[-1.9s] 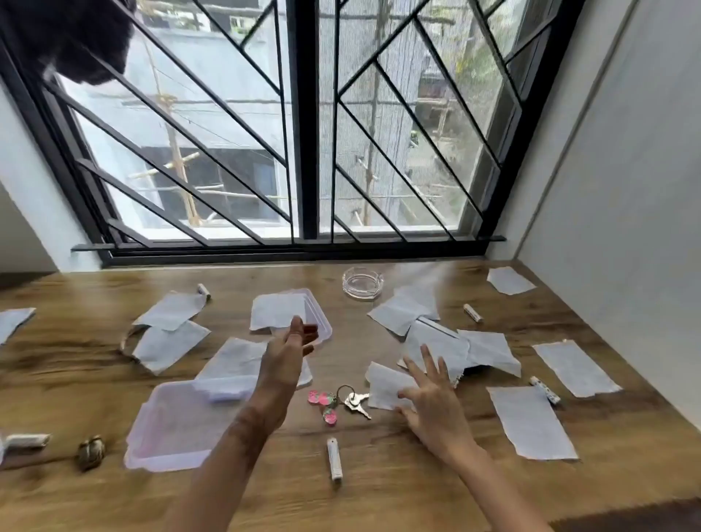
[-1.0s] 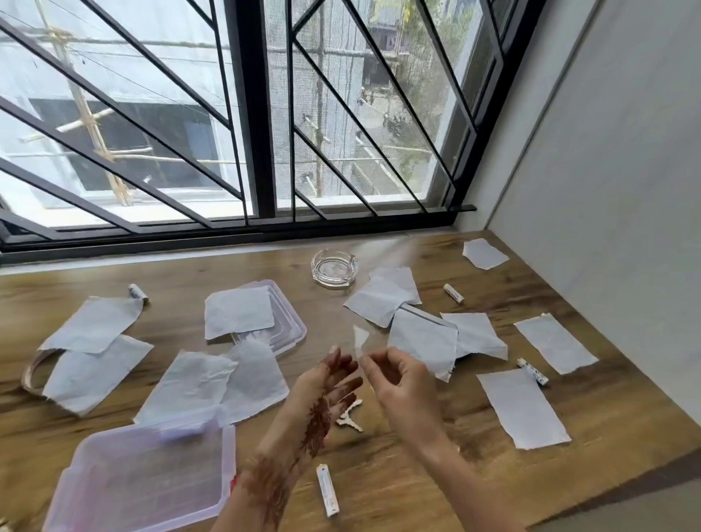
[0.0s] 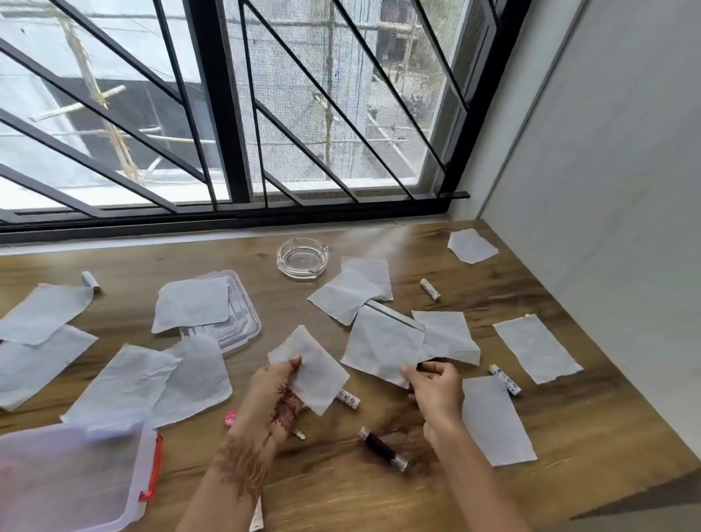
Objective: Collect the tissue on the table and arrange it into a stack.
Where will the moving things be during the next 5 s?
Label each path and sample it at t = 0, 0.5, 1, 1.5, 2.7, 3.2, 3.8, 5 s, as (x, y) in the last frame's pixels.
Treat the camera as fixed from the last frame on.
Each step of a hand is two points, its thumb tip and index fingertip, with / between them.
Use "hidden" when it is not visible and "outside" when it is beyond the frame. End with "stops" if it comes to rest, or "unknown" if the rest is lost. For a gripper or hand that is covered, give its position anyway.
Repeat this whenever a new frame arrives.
white tissue: (383, 346) (374, 324) (298, 350) hidden hidden hidden hidden hidden
white tissue: (495, 420) (495, 420) (495, 420) (495, 420) (477, 380) (384, 389) hidden hidden
white tissue: (537, 349) (537, 349) (537, 349) (537, 349) (537, 349) (537, 349) (565, 424) (390, 352)
stack of white tissues: hidden hidden hidden (313, 364) (352, 379) (369, 369) (391, 372) (385, 359)
right hand: (401, 362)/(417, 365) (378, 318)/(381, 315) (304, 369)/(302, 357) (336, 376)/(341, 365) (488, 393)/(488, 398) (367, 382)/(370, 377) (581, 438)/(567, 421) (391, 337)/(388, 351)

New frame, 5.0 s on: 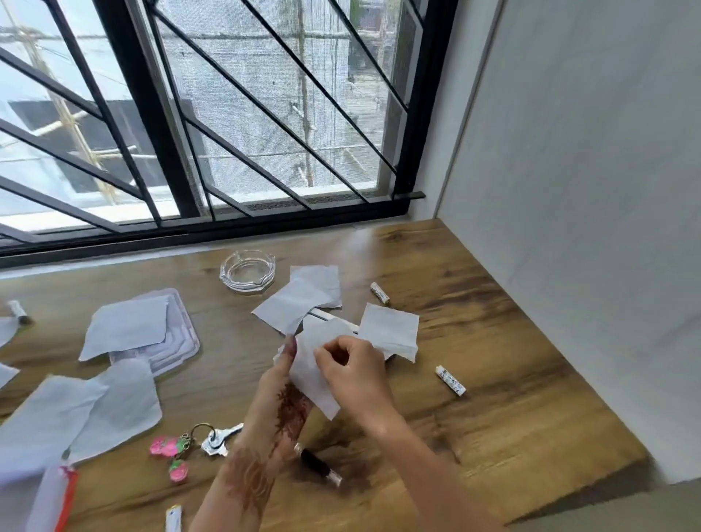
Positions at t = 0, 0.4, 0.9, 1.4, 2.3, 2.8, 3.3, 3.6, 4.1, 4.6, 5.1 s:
white tissue: (389, 330) (389, 330) (387, 331) (366, 306) hidden hidden hidden hidden hidden hidden hidden
white tissue: (289, 306) (289, 306) (289, 306) (289, 306) (289, 306) (289, 308) (280, 277) (228, 326) hidden hidden hidden
stack of white tissues: (312, 370) (304, 366) (303, 363) (293, 361) (257, 357) (234, 356) (233, 354) (213, 358) (208, 353) (217, 351) (216, 355)
left hand: (300, 339)/(326, 347) (298, 351)/(308, 349) (292, 346)/(304, 344) (280, 348)/(291, 344) (242, 342)/(255, 338) (220, 341)/(229, 336) (217, 342)/(226, 337) (200, 339)/(214, 332) (203, 338)/(215, 333) (200, 336)/(211, 333) (196, 339)/(209, 331)
right hand: (318, 346)/(316, 361) (352, 325)/(344, 327) (410, 319)/(417, 320) (356, 291)/(365, 298) (288, 308)/(292, 308) (312, 287)/(330, 290) (268, 275)/(265, 272) (225, 340)/(217, 337) (210, 338)/(217, 334) (332, 270)/(339, 265) (320, 262)/(321, 264)

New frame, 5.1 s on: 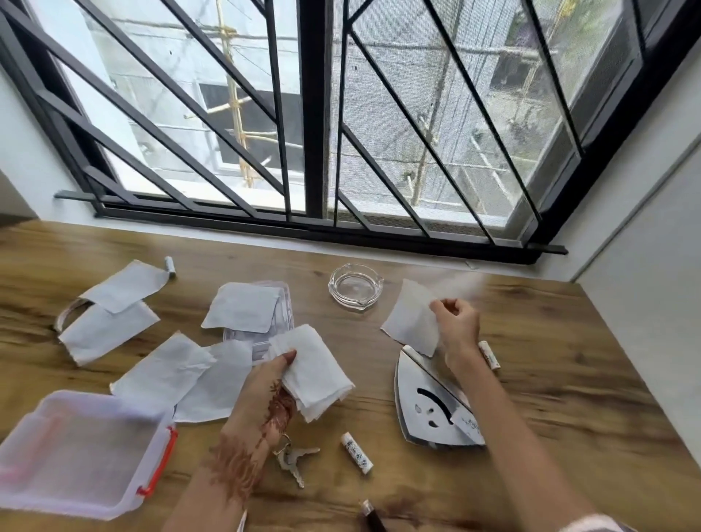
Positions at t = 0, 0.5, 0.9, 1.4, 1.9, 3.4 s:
white tissue: (413, 317) (307, 353) hidden hidden hidden hidden
stack of white tissues: (312, 371) (288, 390) (239, 406) (111, 381) (56, 370) (101, 359)
left hand: (300, 349)/(311, 344) (278, 360)/(300, 360) (223, 359)/(257, 384) (88, 360)/(100, 364) (41, 350)/(54, 346) (95, 350)/(105, 342)
right hand: (433, 303)/(434, 306) (302, 393)/(297, 379) (240, 433)/(241, 402) (192, 340)/(197, 341) (187, 337)/(199, 335) (128, 340)/(107, 332)

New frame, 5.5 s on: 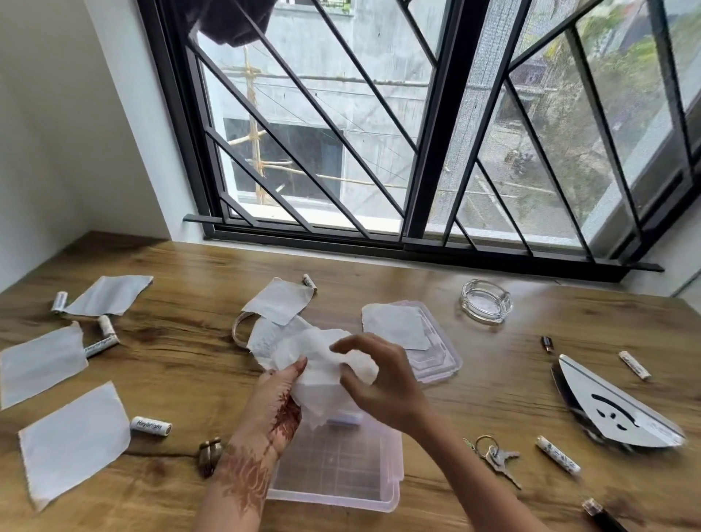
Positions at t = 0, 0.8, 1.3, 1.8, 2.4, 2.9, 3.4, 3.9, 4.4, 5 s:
white tissue: (395, 326) (383, 317) (292, 337) hidden hidden hidden hidden hidden hidden hidden
white tissue: (278, 301) (278, 301) (278, 301) (278, 301) (278, 300) (283, 294) (174, 343) hidden hidden hidden
white tissue: (271, 336) (271, 336) (271, 336) (271, 336) (271, 336) (271, 336) (271, 336) (271, 336) (279, 334) (141, 311)
stack of white tissues: (318, 376) (312, 370) (289, 377) (233, 372) (219, 380) (209, 391) (161, 382) (178, 368) (159, 362) (143, 366)
left hand: (312, 354)/(316, 351) (296, 354)/(300, 347) (281, 360)/(292, 354) (242, 344)/(255, 354) (200, 359)/(192, 366) (192, 370)/(182, 378) (154, 357)/(176, 348) (163, 352)/(168, 351) (149, 347)/(154, 344) (133, 349)/(144, 345)
right hand: (343, 364)/(332, 349) (383, 327)/(380, 325) (304, 339)/(299, 336) (243, 390)/(238, 380) (296, 294)/(312, 301) (301, 285)/(304, 287) (176, 366)/(177, 358) (219, 338)/(224, 328) (310, 342)/(306, 348) (153, 340)/(147, 334)

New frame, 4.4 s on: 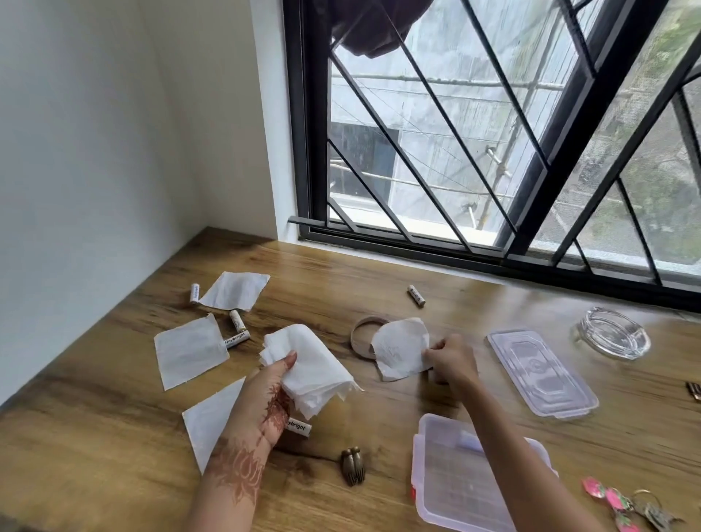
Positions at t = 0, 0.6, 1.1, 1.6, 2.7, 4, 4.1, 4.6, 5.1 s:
white tissue: (401, 348) (318, 322) (245, 369) hidden hidden hidden hidden hidden hidden
white tissue: (211, 421) (211, 421) (211, 421) (236, 432) (124, 419) hidden hidden hidden hidden
white tissue: (191, 351) (191, 351) (191, 351) (191, 351) (191, 351) (187, 310) (178, 290) (125, 348) hidden
stack of white tissues: (309, 366) (295, 369) (246, 374) (165, 400) (129, 428) (116, 361) (124, 360) (110, 353) (135, 349)
left hand: (301, 352)/(303, 349) (287, 351)/(294, 348) (250, 348)/(262, 348) (151, 386)/(160, 401) (97, 384)/(150, 378) (105, 347)/(104, 350) (110, 344)/(123, 342) (87, 315)/(138, 325) (119, 332)/(125, 331)
right hand: (428, 358)/(429, 365) (314, 347)/(319, 344) (269, 366)/(256, 347) (241, 393)/(256, 374) (136, 435)/(133, 399) (201, 283)/(202, 288) (186, 272)/(186, 277) (96, 353)/(112, 331) (239, 284)/(258, 288)

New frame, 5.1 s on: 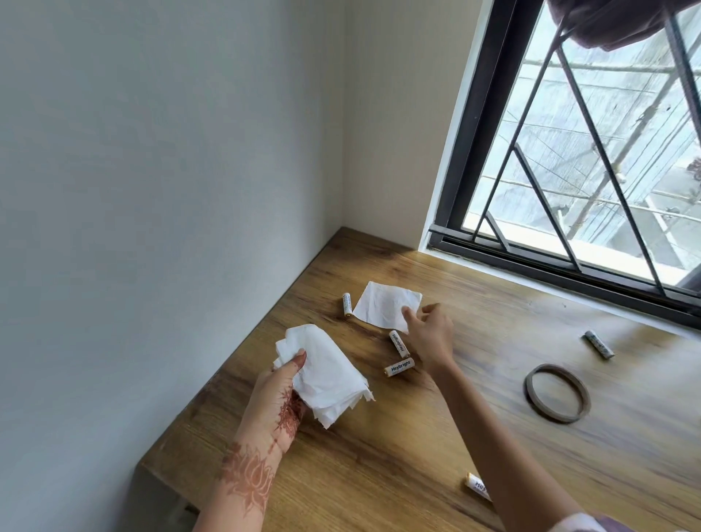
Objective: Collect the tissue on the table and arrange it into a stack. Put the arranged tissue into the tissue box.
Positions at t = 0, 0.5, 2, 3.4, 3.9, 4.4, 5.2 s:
stack of white tissues: (324, 373) (326, 377) (481, 468) outside outside outside outside
left hand: (310, 352)/(313, 350) (312, 354)/(315, 356) (476, 440)/(485, 441) outside outside outside outside
right hand: (404, 306)/(418, 311) (398, 313)/(409, 314) (508, 457)/(495, 450) outside outside outside outside

